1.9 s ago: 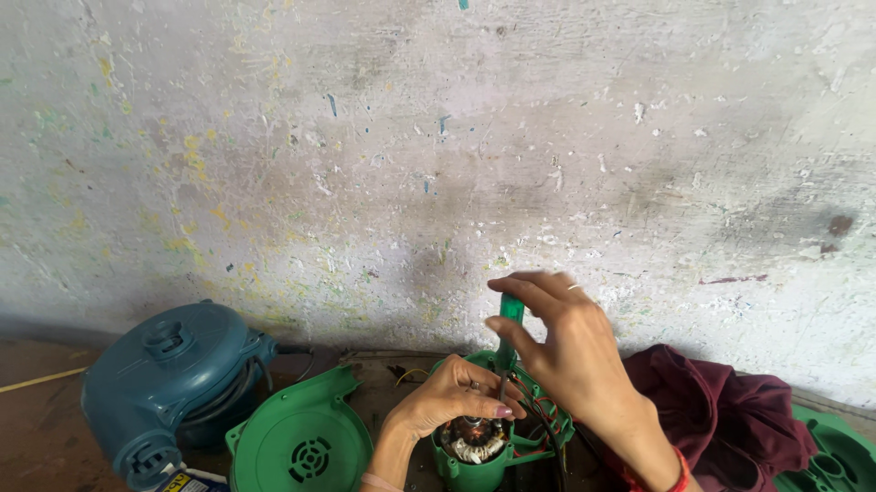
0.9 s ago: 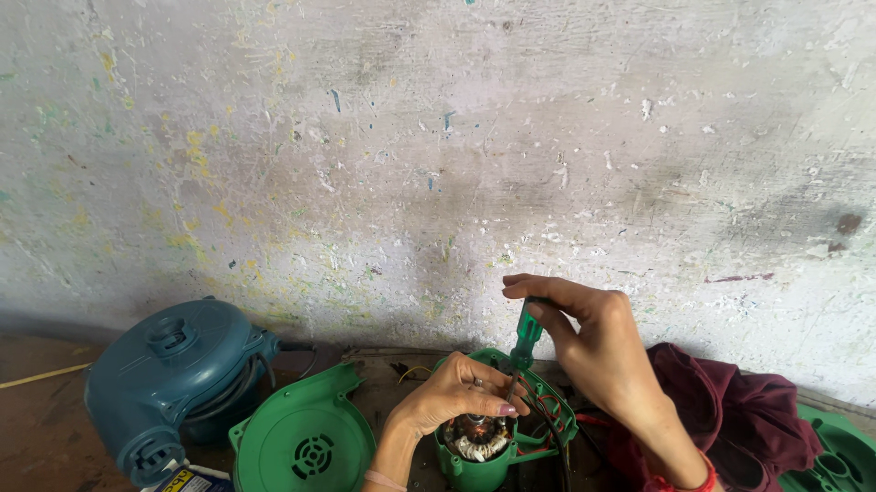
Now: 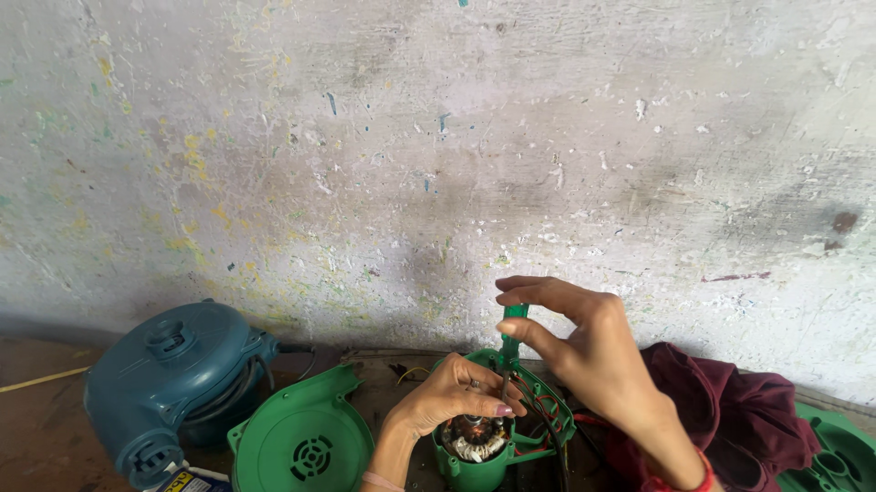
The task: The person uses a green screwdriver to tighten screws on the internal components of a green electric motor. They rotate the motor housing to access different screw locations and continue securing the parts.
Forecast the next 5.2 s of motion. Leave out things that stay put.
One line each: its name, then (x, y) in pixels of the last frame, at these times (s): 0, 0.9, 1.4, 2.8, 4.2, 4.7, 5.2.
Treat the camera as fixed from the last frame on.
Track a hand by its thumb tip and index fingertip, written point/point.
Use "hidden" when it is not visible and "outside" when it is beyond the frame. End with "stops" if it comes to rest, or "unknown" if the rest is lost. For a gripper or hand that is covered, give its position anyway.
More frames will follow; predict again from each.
green-handled screwdriver: (509, 353) (518, 350) (524, 348) (518, 348) (513, 347) (513, 353) (574, 310)
left hand: (503, 413)/(513, 405) (502, 412)/(516, 398) (500, 413)/(516, 396) (501, 390)/(510, 391) (501, 391)/(509, 392) (501, 391)/(510, 392) (494, 417)/(490, 405)
right hand: (513, 323)/(508, 300) (530, 307)/(526, 282) (529, 305)/(540, 280) (529, 314)/(524, 287) (528, 308)/(521, 279) (513, 322)/(515, 286) (585, 276)/(590, 248)

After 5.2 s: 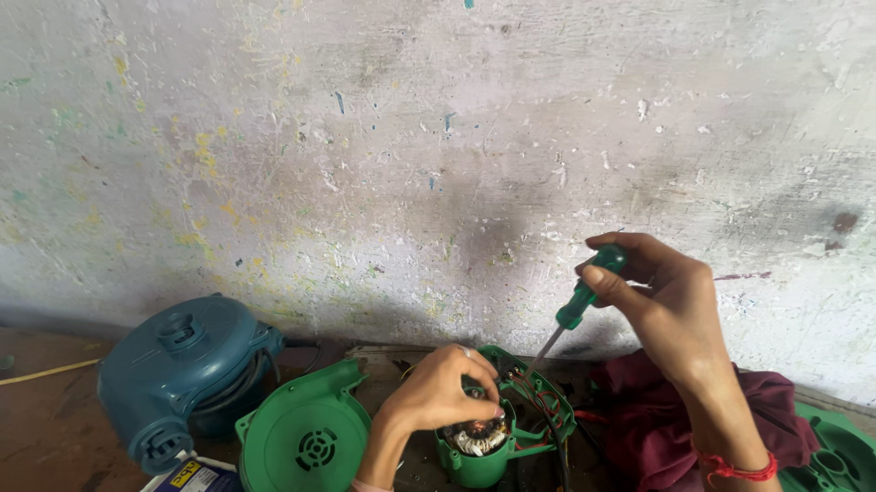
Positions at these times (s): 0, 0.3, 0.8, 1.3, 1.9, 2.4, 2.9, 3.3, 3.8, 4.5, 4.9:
green-handled screwdriver: (574, 307) (583, 307) (577, 318) (569, 323) (572, 317) (568, 319) (563, 317) (500, 332) (469, 362) stops
long silver screw: hidden hidden hidden hidden (423, 379) (410, 411) (409, 421) (409, 421) hidden hidden hidden
left hand: (494, 412)/(491, 401) (491, 419)/(501, 408) (498, 420)/(495, 410) (501, 420)/(498, 408) (422, 368)/(417, 372) (407, 434)/(390, 428) (414, 385)/(416, 383) (438, 345)/(446, 340) (452, 390)/(462, 394) (459, 411)/(463, 399) (458, 409)/(463, 397)
right hand: (584, 274)/(590, 246) (597, 273)/(602, 243) (587, 285)/(591, 255) (577, 290)/(579, 261) (581, 285)/(583, 256) (576, 285)/(579, 256) (575, 283)/(577, 255) (521, 307)/(522, 269) (469, 345)/(464, 305) stops

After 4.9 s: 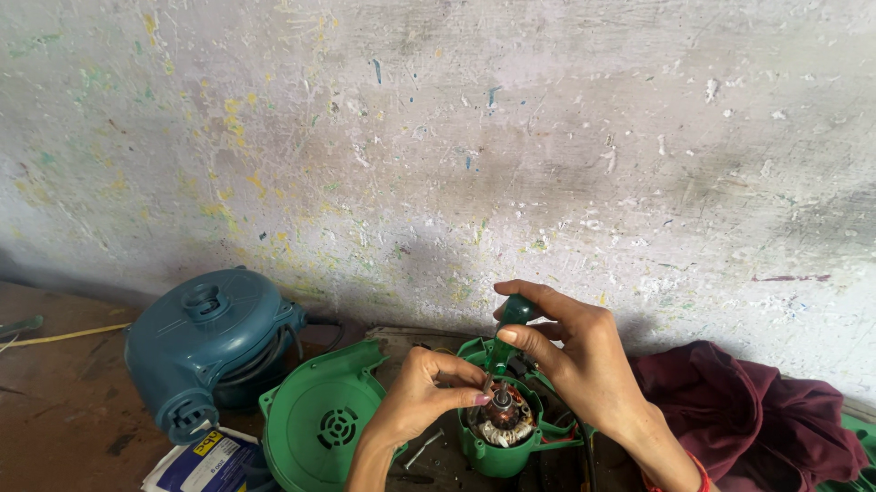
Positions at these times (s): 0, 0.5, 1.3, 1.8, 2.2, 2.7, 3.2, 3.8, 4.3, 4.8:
green-handled screwdriver: (500, 354) (496, 359) (506, 378) (505, 389) (499, 383) (496, 361) (492, 354) (508, 367) (497, 376) (505, 368)
left hand: (483, 399)/(488, 387) (479, 402)/(482, 391) (474, 359)/(466, 339) (474, 361)/(465, 336) (477, 364)/(472, 340) (465, 342)/(467, 330) (494, 370)/(506, 364) (444, 345)/(425, 329) (441, 340)/(451, 330) (451, 342)/(456, 338)
right hand: (503, 333)/(501, 288) (493, 338)/(504, 305) (537, 325)/(530, 347) (544, 302)/(544, 367) (517, 296)/(516, 345) (481, 325)/(512, 299) (484, 322)/(491, 293) (527, 297)/(507, 313) (492, 314)/(486, 330) (526, 299)/(508, 326)

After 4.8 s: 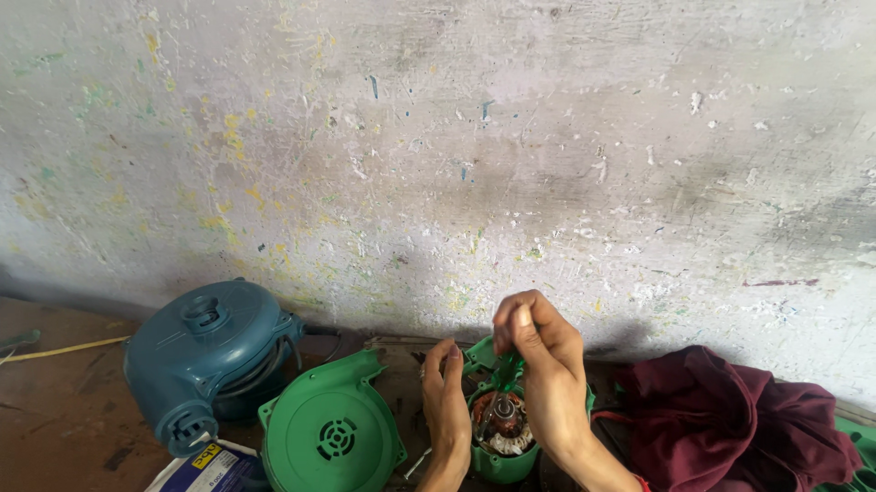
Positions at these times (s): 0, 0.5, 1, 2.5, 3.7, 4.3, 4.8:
green-handled screwdriver: (505, 373) (487, 386) (492, 378) (506, 358) (506, 378) (498, 361) (497, 361)
left hand: (451, 349)/(455, 345) (444, 346)/(474, 339) (445, 349)/(478, 345) (438, 357)/(465, 359) (462, 363)/(468, 355) (467, 360)/(487, 356) (496, 377)/(506, 362)
right hand: (524, 306)/(507, 333) (484, 319)/(480, 351) (505, 289)/(497, 337) (525, 275)/(498, 295) (539, 267)/(497, 302) (498, 276)/(477, 306) (476, 322)/(499, 302)

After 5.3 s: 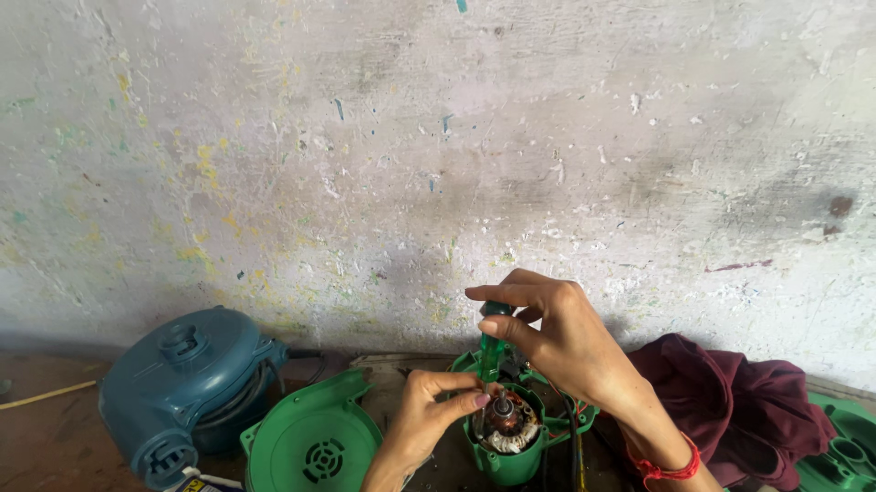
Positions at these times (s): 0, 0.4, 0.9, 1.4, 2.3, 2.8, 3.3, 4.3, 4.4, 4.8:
green-handled screwdriver: (489, 361) (486, 358) (478, 368) (479, 358) (480, 350) (481, 346) (484, 342) (472, 347) (474, 344) (477, 339)
left hand: (487, 396)/(496, 391) (486, 400)/(486, 396) (484, 407)/(488, 398) (459, 399)/(448, 366) (465, 365)/(482, 360) (447, 365)/(479, 363) (455, 362)/(496, 362) (450, 363)/(494, 364) (452, 359)/(494, 362) (457, 362)/(483, 366)
right hand: (485, 325)/(470, 289) (486, 326)/(470, 297) (458, 338)/(476, 306) (466, 324)/(491, 303) (474, 318)/(462, 291) (485, 311)/(465, 279) (479, 303)/(479, 265) (474, 316)/(467, 286) (468, 317)/(466, 284) (487, 302)/(480, 274)

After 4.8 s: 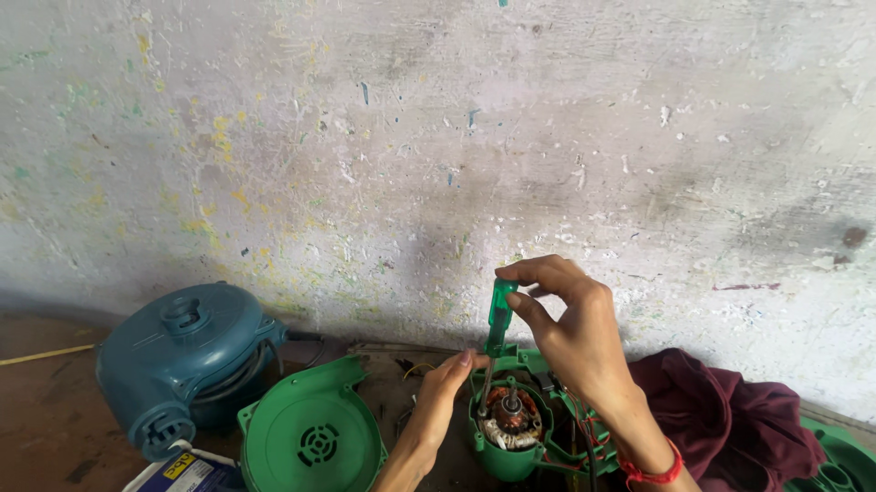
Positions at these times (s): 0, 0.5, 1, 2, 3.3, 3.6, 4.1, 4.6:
green-handled screwdriver: (495, 338) (490, 344) (485, 339) (494, 338) (492, 343) (497, 339) (479, 345) (484, 342)
left hand: (466, 358)/(489, 364) (493, 397)/(491, 387) (489, 388)/(494, 382) (494, 385)/(494, 378) (496, 385)/(488, 376) (494, 387)/(490, 378) (495, 388)/(472, 389) (496, 390)/(481, 385)
right hand: (507, 301)/(502, 273) (480, 313)/(494, 280) (491, 306)/(481, 275) (492, 308)/(484, 266) (488, 315)/(494, 274) (492, 306)/(492, 273) (471, 329)/(485, 271) (483, 322)/(482, 284)

